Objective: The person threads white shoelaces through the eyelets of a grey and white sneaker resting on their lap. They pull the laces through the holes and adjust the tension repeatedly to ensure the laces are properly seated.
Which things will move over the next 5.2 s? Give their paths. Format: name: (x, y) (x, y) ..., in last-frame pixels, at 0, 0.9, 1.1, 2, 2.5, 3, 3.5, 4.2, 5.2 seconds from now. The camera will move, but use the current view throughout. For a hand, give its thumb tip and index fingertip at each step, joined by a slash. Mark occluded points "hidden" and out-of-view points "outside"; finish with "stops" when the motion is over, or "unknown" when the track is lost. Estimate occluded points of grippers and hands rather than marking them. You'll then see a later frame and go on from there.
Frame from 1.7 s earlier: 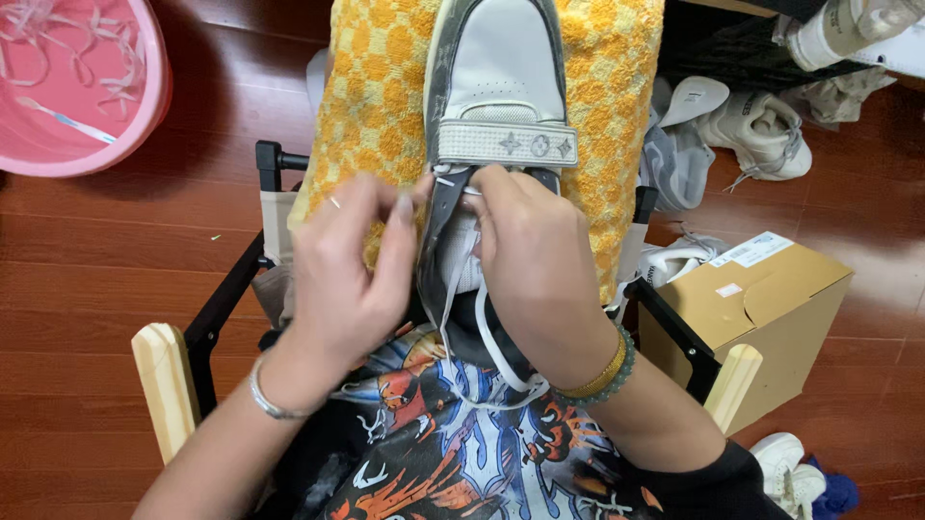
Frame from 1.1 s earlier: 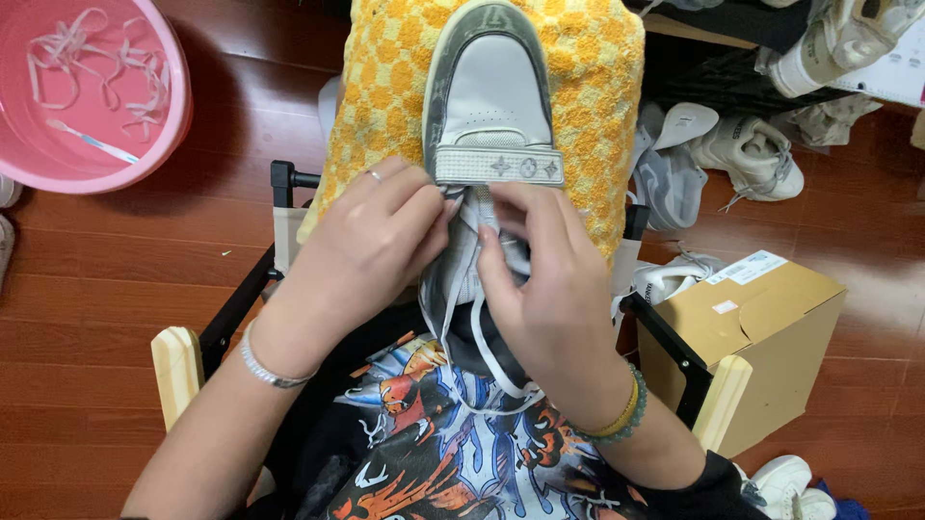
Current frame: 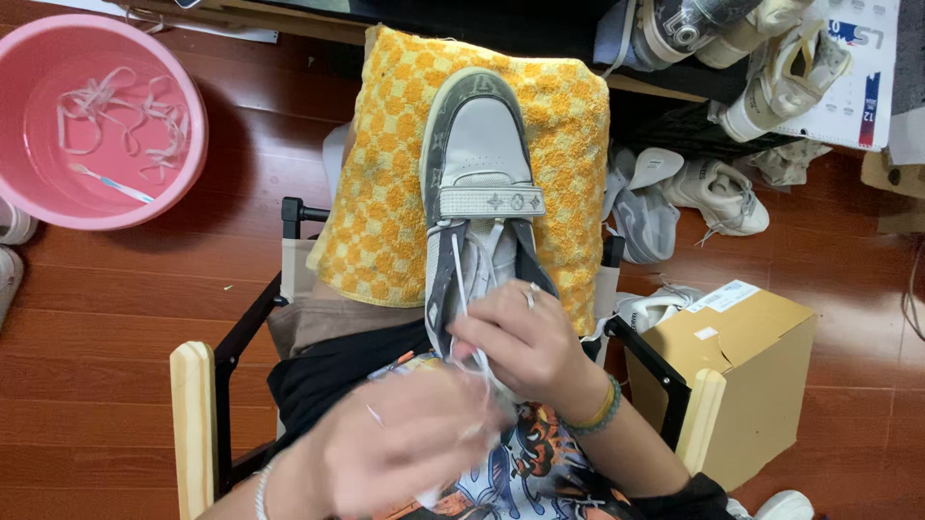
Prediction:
white shoelace: (465, 311) (478, 343) (476, 368) (541, 298) (495, 358) (530, 252) (538, 247) (508, 220) (463, 231)
left hand: (471, 451)/(470, 421) (486, 448)/(494, 401) (462, 351)/(458, 273) (447, 272)/(474, 220) (413, 246)/(450, 213) (509, 266)/(514, 235) (426, 198)/(427, 248) (364, 156)/(373, 179) (233, 160)/(247, 210)
right hand: (449, 355)/(456, 333) (477, 410)/(481, 386) (500, 491)/(501, 477) (636, 366)/(594, 333) (452, 271)/(466, 249) (552, 247)/(548, 272) (683, 230)/(663, 272) (659, 266)/(636, 293) (615, 291)/(607, 301)

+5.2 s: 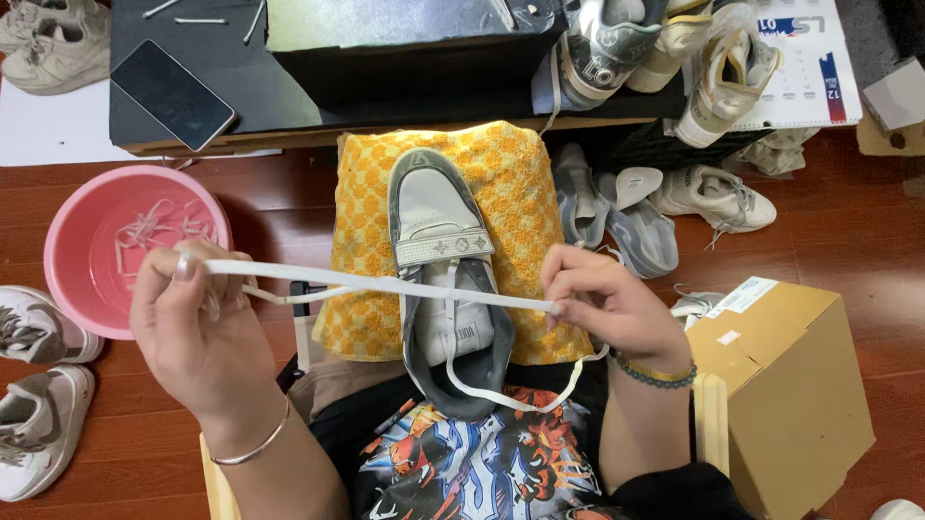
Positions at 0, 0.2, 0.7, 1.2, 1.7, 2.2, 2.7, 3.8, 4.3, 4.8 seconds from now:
white shoelace: (397, 286) (403, 266) (452, 214) (436, 207) (433, 205) (435, 198) (447, 195) (419, 194) (408, 193) (462, 394)
grey and white sneaker with strap: (448, 277) (448, 277) (448, 277) (438, 265) (439, 259) (439, 257) (446, 247) (437, 257) (434, 260) (425, 262)
left hand: (193, 267)/(210, 304) (214, 221)/(232, 262) (373, 216)/(363, 196) (455, 290)/(457, 275) (455, 289)/(457, 266) (453, 286)/(455, 264) (456, 268)/(447, 275) (426, 331)/(436, 296) (426, 333)/(436, 282) (459, 350)/(472, 334)
right hand: (553, 314)/(554, 323) (542, 308)/(544, 309) (510, 261)/(505, 262) (481, 247)/(474, 261) (475, 246)/(469, 252) (468, 250)/(480, 245) (473, 284)/(503, 226) (482, 304)/(459, 274) (467, 288)/(463, 278) (484, 510)/(463, 492)

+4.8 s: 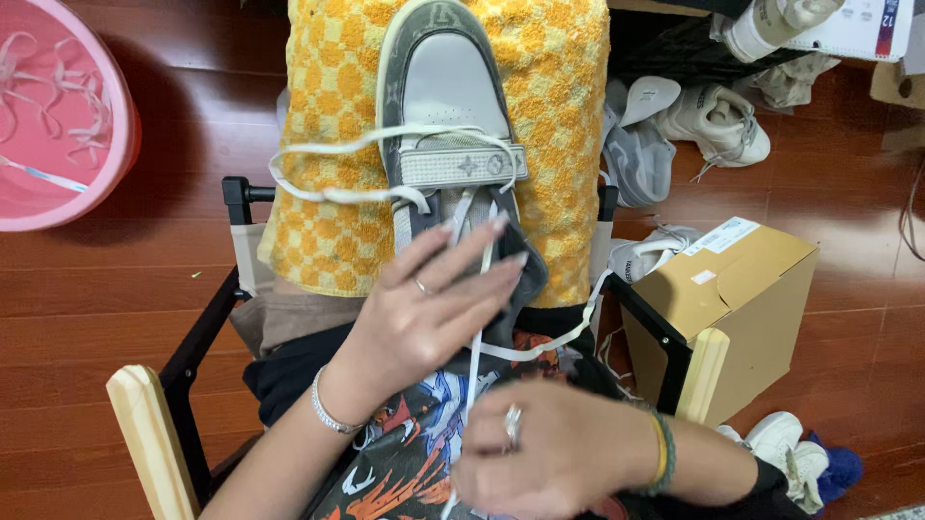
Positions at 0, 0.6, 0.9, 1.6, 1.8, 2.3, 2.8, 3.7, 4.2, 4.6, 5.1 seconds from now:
white shoelace: (477, 347) (516, 330) (516, 371) (498, 293) (519, 343) (521, 365) (502, 281) (481, 319) (480, 322) (466, 336) (490, 349)
grey and white sneaker with strap: (454, 185) (459, 193) (459, 195) (466, 188) (465, 184) (470, 182) (477, 184) (460, 178) (456, 180) (450, 185) (451, 190)
left hand: (481, 298)/(499, 280) (512, 470)/(527, 459) (495, 367)/(533, 318) (514, 378)/(522, 365) (522, 478)/(537, 480) (416, 317)/(462, 272) (440, 238)/(449, 202) (449, 230)/(449, 216) (446, 299)/(427, 223) (417, 291)/(417, 224) (422, 297)/(404, 242)
right hand: (497, 475)/(476, 458) (509, 313)/(490, 285) (508, 370)/(507, 354) (538, 341)/(511, 307) (523, 334)/(494, 298) (507, 362)/(515, 347) (518, 394)/(518, 381) (479, 217)/(497, 210) (508, 260)/(475, 234) (496, 304)/(468, 281) (498, 345)/(467, 309)

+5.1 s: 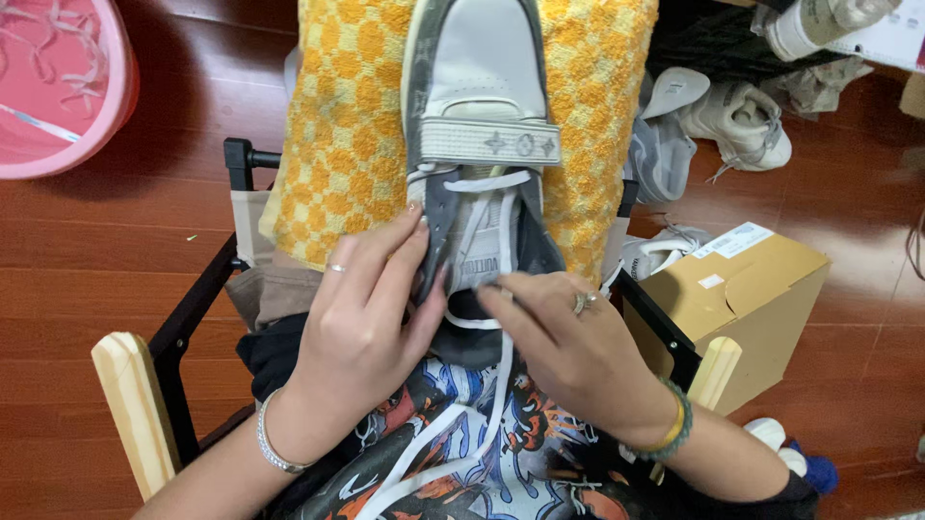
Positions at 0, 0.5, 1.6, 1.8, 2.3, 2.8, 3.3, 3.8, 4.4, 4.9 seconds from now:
white shoelace: (506, 339) (507, 323) (399, 347) (372, 400) (503, 388) (511, 356) (496, 281) (526, 295) (505, 283) (479, 258)
left hand: (437, 281)/(424, 221) (444, 293)/(441, 251) (189, 227)/(261, 273) (188, 290)/(271, 297) (468, 514)/(488, 462) (491, 507)/(490, 474) (446, 344)/(446, 306) (437, 324)/(469, 266) (476, 372)/(494, 333) (462, 370)/(479, 331)
right hand: (513, 336)/(484, 296) (489, 401)/(459, 371) outside/(746, 507) outside (699, 513)/(685, 479) (532, 309)/(534, 269) (509, 333)/(495, 303) (517, 378)/(519, 354) (543, 295)/(540, 264) (522, 293)/(534, 279)

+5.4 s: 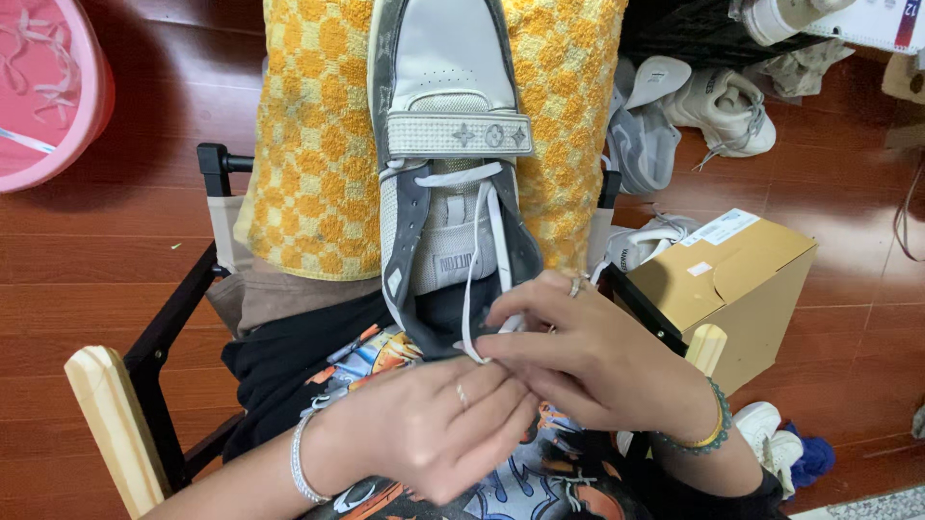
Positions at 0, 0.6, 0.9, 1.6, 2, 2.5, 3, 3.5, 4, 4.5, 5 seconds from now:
white shoelace: (470, 325) (506, 259) (500, 390) (514, 229) (497, 303) (469, 363) (406, 228) (434, 306) (372, 275) (356, 273) (333, 283)
left hand: (499, 423)/(517, 393) (462, 382)/(476, 356) (456, 472)/(433, 459) (323, 514)/(324, 510) (521, 500)/(540, 433) (339, 367)/(315, 362) (505, 416)/(500, 335) (328, 338)/(319, 298) (488, 302)/(504, 268) (480, 242)/(476, 224) (480, 196)/(481, 193)
right hand: (518, 369)/(487, 347) (535, 379)/(502, 354) (595, 348)/(547, 318) (673, 284)/(683, 275) (566, 489)/(552, 456) (660, 375)/(658, 356) (544, 401)/(560, 377) (577, 308)/(583, 300) (532, 274)/(538, 253) (525, 223)/(527, 194) (534, 221)/(537, 197)

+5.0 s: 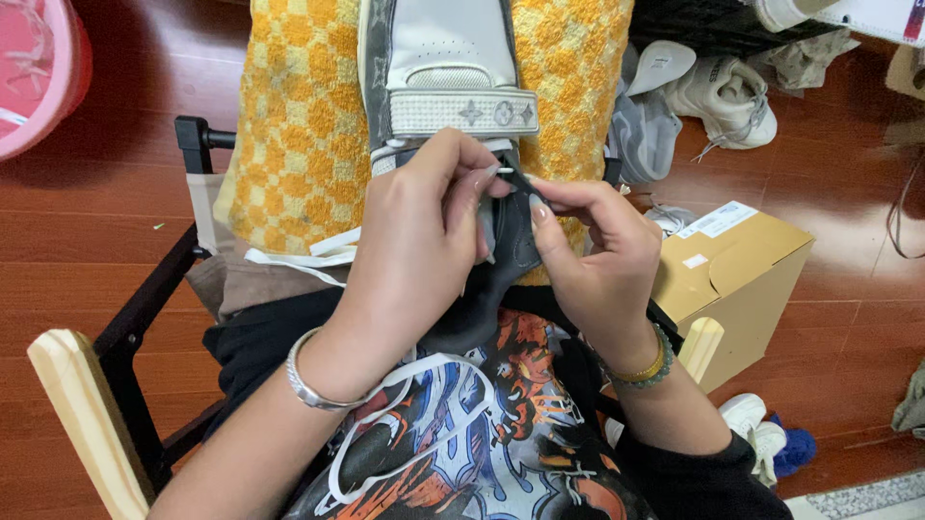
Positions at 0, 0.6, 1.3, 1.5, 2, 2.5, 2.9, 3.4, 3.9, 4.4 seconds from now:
white shoelace: (325, 260) (325, 248) (326, 245) (325, 244) (325, 242) (328, 237) (422, 185) (495, 296) (600, 178) (548, 292)
left hand: (484, 173)/(485, 170) (482, 201)/(474, 188) (490, 183)/(487, 185) (489, 182)/(490, 180) (490, 177)/(489, 166) (488, 174)/(505, 120) (557, 242)/(563, 227) (421, 190)/(453, 140) (392, 193)/(449, 122) (557, 238)/(578, 209)
right hand: (538, 204)/(542, 178) (534, 203)/(536, 183) (536, 199)/(540, 178) (536, 200)/(539, 178) (543, 183)/(540, 176) (553, 145)/(554, 161) (889, 344)/(798, 329) (510, 215)/(534, 210) (720, 200)/(710, 223) (666, 220)/(708, 177)

